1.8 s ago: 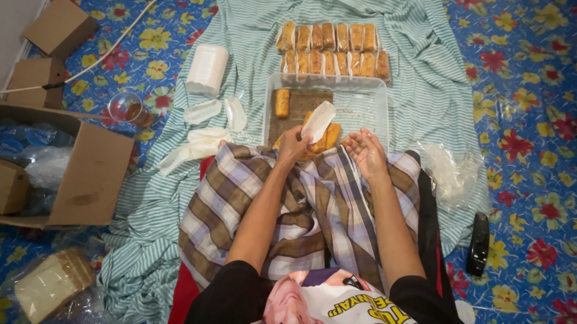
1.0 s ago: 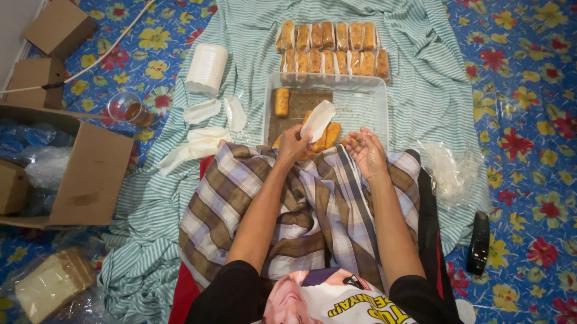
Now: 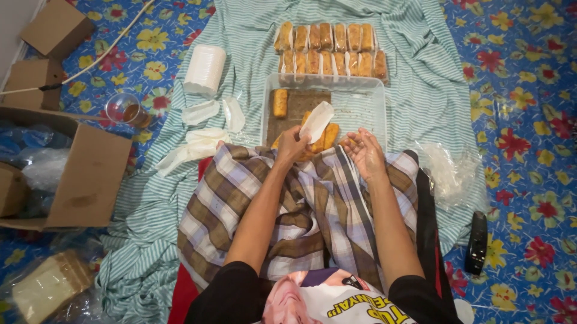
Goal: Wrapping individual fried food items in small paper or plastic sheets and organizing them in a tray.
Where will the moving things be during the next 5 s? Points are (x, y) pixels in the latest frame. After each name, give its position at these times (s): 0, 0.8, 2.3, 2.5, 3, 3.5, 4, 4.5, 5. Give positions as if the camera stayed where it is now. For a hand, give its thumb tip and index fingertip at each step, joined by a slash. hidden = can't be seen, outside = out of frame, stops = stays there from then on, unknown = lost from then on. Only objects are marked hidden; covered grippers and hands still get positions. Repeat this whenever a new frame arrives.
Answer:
white paper liner: (316, 121) (317, 122) (334, 129) (347, 141) stops
left hand: (312, 140)/(311, 133) (312, 140)/(311, 134) (323, 146)/(323, 136) (332, 154)/(333, 143) (337, 159)/(337, 147) stops

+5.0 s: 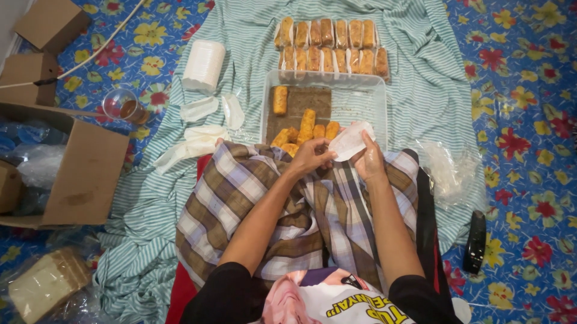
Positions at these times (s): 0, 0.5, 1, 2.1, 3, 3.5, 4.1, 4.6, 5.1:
left hand: (335, 155)/(335, 145) (335, 155)/(335, 146) (334, 155)/(334, 146) (331, 155)/(332, 146) (315, 138)/(308, 124) (313, 140)/(312, 139) stops
right hand: (363, 127)/(355, 123) (363, 127)/(356, 122) (364, 127)/(356, 122) (371, 128)/(361, 117) stops

